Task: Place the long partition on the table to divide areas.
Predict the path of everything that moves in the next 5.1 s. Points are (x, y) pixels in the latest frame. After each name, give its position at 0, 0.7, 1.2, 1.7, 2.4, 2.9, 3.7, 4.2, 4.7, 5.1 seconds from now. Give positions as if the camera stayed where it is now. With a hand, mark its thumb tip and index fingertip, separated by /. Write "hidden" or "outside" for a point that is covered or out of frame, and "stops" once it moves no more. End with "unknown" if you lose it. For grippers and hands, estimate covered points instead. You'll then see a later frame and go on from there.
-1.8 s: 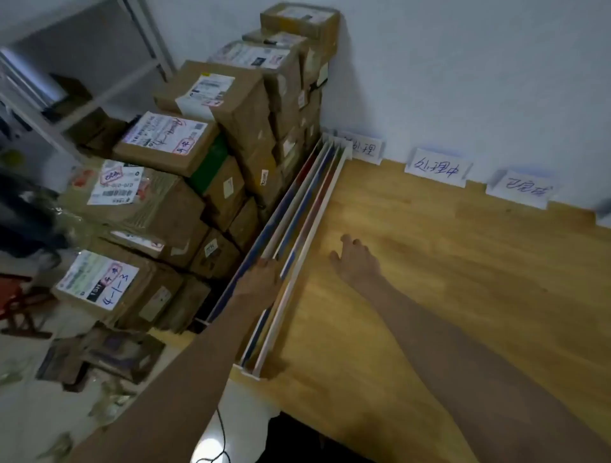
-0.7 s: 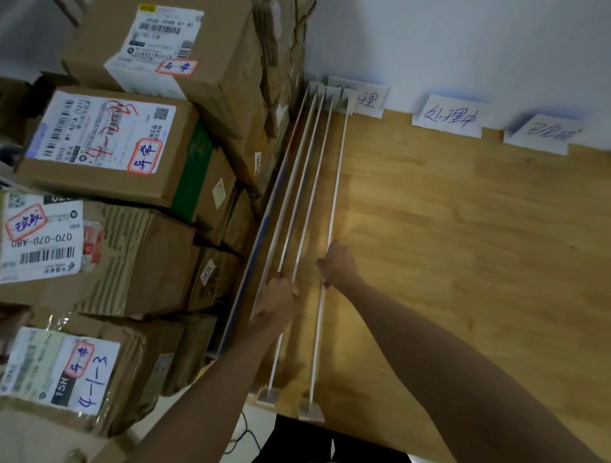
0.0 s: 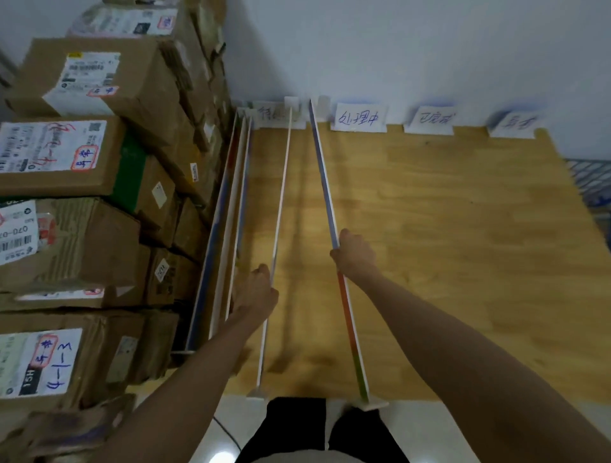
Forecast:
long blue, red and green partition: (335, 243) (533, 305) outside outside outside outside outside stops
long white-backed partition: (277, 239) (403, 279) (480, 260) (502, 245) (510, 242) (501, 241) (498, 242) (505, 234) stops
left hand: (273, 287)/(268, 280) (404, 333)/(401, 328) (483, 306)/(478, 298) (511, 283)/(508, 277) (534, 280)/(530, 274) (529, 280)/(524, 274) (531, 281)/(525, 273) (555, 240)/(528, 234) (507, 245)/(476, 227) (411, 298)/(379, 278)
right hand: (337, 249)/(343, 243) (533, 307)/(536, 302) outside outside outside outside outside outside (596, 221)/(589, 199) (504, 259)/(500, 234)

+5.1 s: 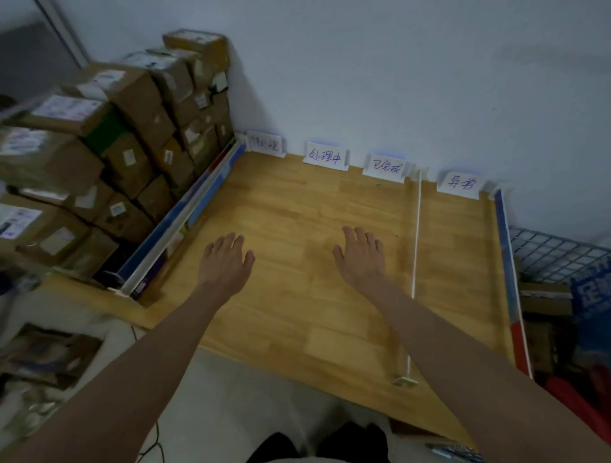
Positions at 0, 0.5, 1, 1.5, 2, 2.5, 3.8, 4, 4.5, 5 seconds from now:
long white-backed partition: (194, 214) (194, 214) (194, 214) (194, 214) (195, 216) (203, 217) (328, 263) (331, 258) (331, 248) (333, 249)
long white-backed partition: (184, 212) (184, 212) (184, 212) (184, 212) (183, 210) (180, 211) (244, 231) (248, 227) (253, 225) (255, 223)
left hand: (250, 251)/(240, 237) (195, 242)/(189, 233) (167, 224)/(162, 223) (160, 233)/(162, 232) (166, 236)/(167, 237) (159, 240)/(165, 234) (225, 263)/(225, 258) (229, 260)/(230, 256) (238, 255)/(238, 248) (239, 257)/(240, 245)
right hand: (337, 245)/(346, 231) (274, 225)/(284, 214) (234, 211)/(243, 204) (196, 213)/(207, 211) (176, 230)/(188, 232) (183, 232)/(193, 231) (316, 278)/(324, 277) (318, 271)/(327, 270) (318, 259)/(328, 258) (315, 272)/(327, 267)

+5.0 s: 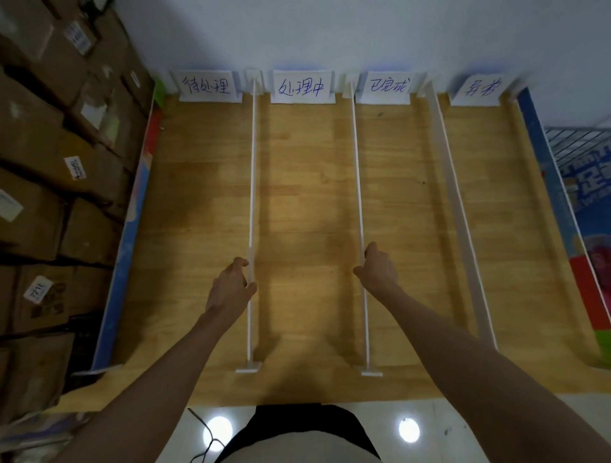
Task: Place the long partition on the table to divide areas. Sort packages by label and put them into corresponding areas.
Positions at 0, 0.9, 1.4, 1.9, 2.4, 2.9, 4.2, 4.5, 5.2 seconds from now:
left hand: (254, 282)/(246, 263) (251, 289)/(243, 254) (254, 285)/(241, 251) (175, 317)/(166, 306) (107, 327)/(99, 315) (111, 316)/(111, 288) (117, 307)/(118, 289) (124, 335)/(123, 323) outside
right hand: (357, 269)/(368, 257) (362, 281)/(374, 262) (365, 277)/(375, 260) (316, 291)/(325, 271) (239, 315)/(261, 302) (236, 329)/(250, 317) (244, 315)/(262, 303) (257, 324)/(268, 297) (64, 434)/(102, 373)

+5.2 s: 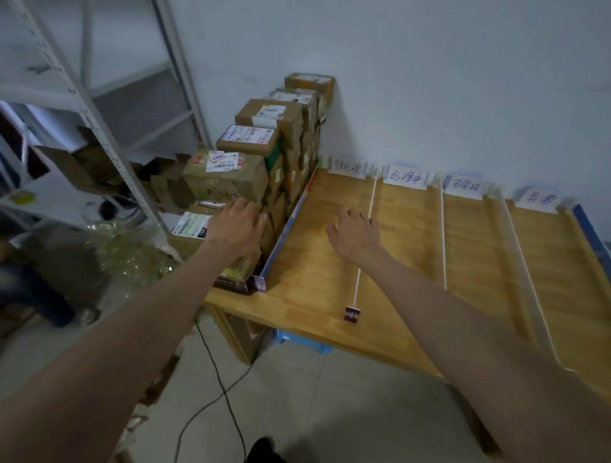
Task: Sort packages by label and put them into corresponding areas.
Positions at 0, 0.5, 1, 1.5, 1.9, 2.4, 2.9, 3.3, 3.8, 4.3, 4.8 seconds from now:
worn cardboard box with tilted white label: (227, 175) (227, 175) (228, 175) (240, 180) (303, 208) (391, 247) (489, 272) (514, 260) (484, 228) (465, 210) (459, 203)
left hand: (261, 214)/(253, 220) (192, 161)/(182, 162) (199, 166)/(196, 172) (205, 158)/(203, 157) (279, 173)/(281, 166) (342, 208)/(338, 198) (418, 243)/(411, 229) (448, 240)/(438, 224) (439, 212)/(428, 201) (434, 202)/(425, 195) (423, 209)/(415, 203)
right hand: (331, 222)/(339, 216) (258, 172)/(271, 178) (251, 169)/(251, 181) (250, 174)/(278, 173) (316, 216)/(325, 224) (398, 255)/(411, 269) (502, 278)/(505, 291) (531, 265)/(533, 283) (499, 227)/(504, 242) (474, 210)/(477, 224) (466, 203)/(466, 216)

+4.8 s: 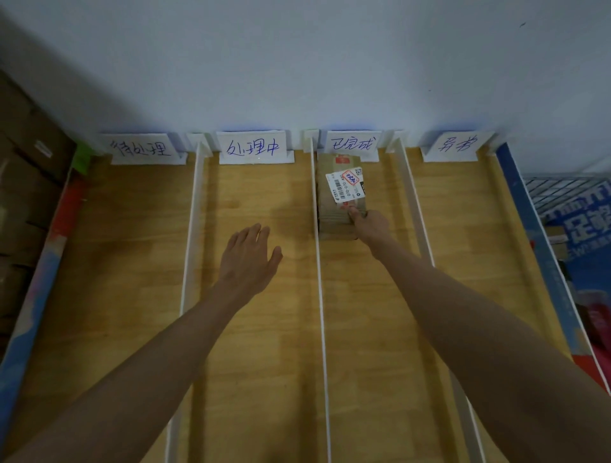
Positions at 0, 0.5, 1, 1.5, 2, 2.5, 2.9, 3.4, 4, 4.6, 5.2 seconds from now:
left hand: (277, 247)/(264, 226) (258, 283)/(241, 252) outside unknown
right hand: (351, 205)/(355, 220) (371, 264)/(383, 242) outside/(338, 453) outside unknown

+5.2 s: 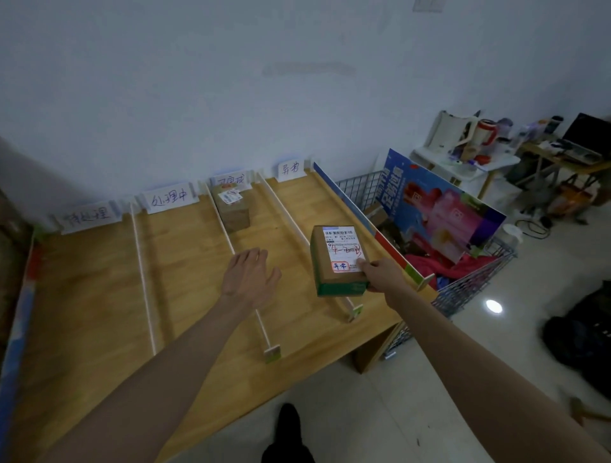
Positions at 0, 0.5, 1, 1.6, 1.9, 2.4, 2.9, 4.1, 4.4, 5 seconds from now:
cardboard box with green tape: (340, 260) (342, 213) (323, 194) (295, 191) (290, 191) stops
left hand: (277, 267)/(265, 250) (299, 218)/(287, 211) (295, 200)/(281, 196) (280, 199)/(267, 194) (276, 203)/(264, 198) (268, 199)/(256, 198) (213, 234)/(192, 227) outside outside outside
right hand: (357, 260)/(360, 272) (359, 212)/(361, 221) (337, 191)/(338, 197) (305, 187)/(307, 195) (300, 189)/(302, 196) (301, 174)/(300, 171) (263, 202)/(261, 196) outside outside outside

